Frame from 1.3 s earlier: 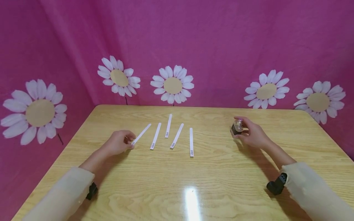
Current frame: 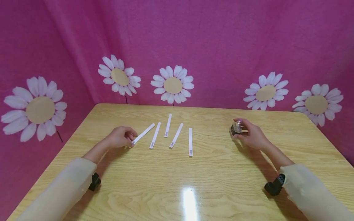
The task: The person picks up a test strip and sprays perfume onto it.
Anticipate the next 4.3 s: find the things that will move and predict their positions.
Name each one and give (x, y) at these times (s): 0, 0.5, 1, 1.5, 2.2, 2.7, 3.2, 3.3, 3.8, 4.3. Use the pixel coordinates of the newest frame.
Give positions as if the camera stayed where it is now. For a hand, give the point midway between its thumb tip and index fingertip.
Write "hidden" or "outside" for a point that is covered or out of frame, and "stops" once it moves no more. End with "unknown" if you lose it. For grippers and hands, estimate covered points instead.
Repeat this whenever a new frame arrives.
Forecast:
glass perfume bottle with black label: (236, 129) (236, 130) (240, 126) (231, 129) (221, 135) (215, 137) (213, 141) stops
white paper test strip: (143, 134) (143, 138) (143, 132) (150, 133) (168, 139) (179, 140) (183, 142) stops
left hand: (140, 140) (139, 138) (141, 137) (150, 140) (164, 145) (174, 148) (178, 150) stops
right hand: (234, 127) (234, 128) (237, 124) (228, 128) (217, 131) (210, 133) (206, 135) stops

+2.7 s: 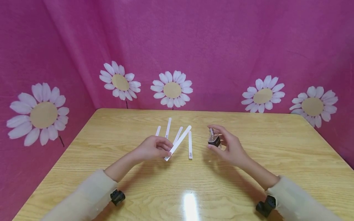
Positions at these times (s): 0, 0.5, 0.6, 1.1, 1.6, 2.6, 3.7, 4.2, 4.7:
glass perfume bottle with black label: (214, 139) (211, 142) (212, 142) (213, 142) (213, 143) (221, 146) (232, 148) stops
white paper test strip: (179, 142) (183, 144) (184, 144) (184, 146) (184, 147) (166, 146) (142, 137) (141, 140) (145, 135)
left hand: (174, 150) (178, 152) (178, 152) (178, 153) (179, 154) (162, 154) (143, 144) (141, 145) (146, 143)
right hand: (209, 135) (205, 137) (205, 137) (206, 137) (206, 139) (213, 142) (225, 144) stops

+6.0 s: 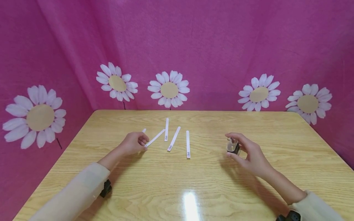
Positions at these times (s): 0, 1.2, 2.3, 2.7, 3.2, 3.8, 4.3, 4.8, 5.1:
glass perfume bottle with black label: (233, 146) (234, 147) (227, 146) (220, 143) (215, 141) (211, 140) (212, 142) (221, 141) (227, 141)
white paper test strip: (155, 138) (151, 138) (155, 144) (162, 142) (174, 145) (182, 146) (179, 146) (169, 143) (160, 142)
left hand: (151, 144) (147, 143) (155, 149) (161, 149) (171, 151) (177, 153) (176, 152) (168, 151) (160, 149)
right hand: (226, 144) (227, 144) (220, 142) (213, 139) (208, 136) (204, 136) (205, 138) (214, 137) (220, 136)

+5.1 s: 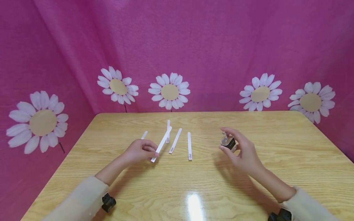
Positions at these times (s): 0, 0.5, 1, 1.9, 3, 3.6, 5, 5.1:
glass perfume bottle with black label: (228, 142) (233, 142) (239, 144) (236, 142) (236, 144) (237, 146) (223, 140) (221, 139)
white paper test strip: (161, 144) (156, 140) (155, 139) (155, 133) stops
white paper test strip: (168, 130) (168, 130) (168, 130) (167, 132) (169, 133) (172, 134) (178, 139) (179, 140)
left hand: (161, 151) (157, 145) (155, 141) (169, 136) (167, 139) (168, 142) (177, 147) (178, 148)
right hand: (221, 137) (226, 137) (232, 139) (229, 138) (229, 140) (229, 142) (216, 136) (214, 135)

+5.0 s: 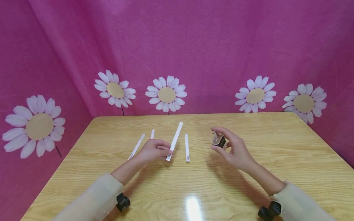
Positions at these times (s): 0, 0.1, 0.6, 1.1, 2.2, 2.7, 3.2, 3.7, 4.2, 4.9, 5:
glass perfume bottle with black label: (219, 141) (217, 141) (212, 138) (210, 140) (218, 141) (227, 142) (228, 143) (229, 144) (230, 145) stops
white paper test strip: (175, 141) (176, 142) (179, 143) (181, 145) (177, 143) (168, 140) (161, 145) (162, 149) (163, 161) stops
left hand: (174, 149) (176, 150) (178, 152) (180, 154) (176, 152) (168, 147) (162, 151) (162, 155) (166, 150) (176, 149) (176, 148)
right hand: (212, 137) (211, 136) (206, 133) (203, 136) (211, 134) (220, 136) (221, 136) (221, 137) (222, 138) stops

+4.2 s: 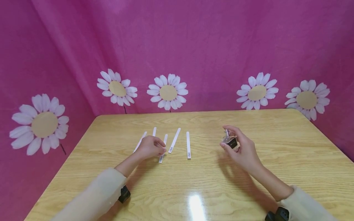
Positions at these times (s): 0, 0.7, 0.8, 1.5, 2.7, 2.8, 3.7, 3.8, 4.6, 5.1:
glass perfume bottle with black label: (231, 142) (232, 143) (233, 143) (234, 143) (230, 142) (228, 142) (219, 138) (218, 137) (210, 136) (206, 136)
left hand: (168, 148) (177, 146) (177, 146) (177, 146) (178, 146) (178, 146) (178, 146) (178, 147) (177, 150) (178, 150)
right hand: (223, 135) (224, 137) (224, 137) (226, 137) (222, 135) (220, 135) (211, 132) (210, 131) (203, 130) (198, 131)

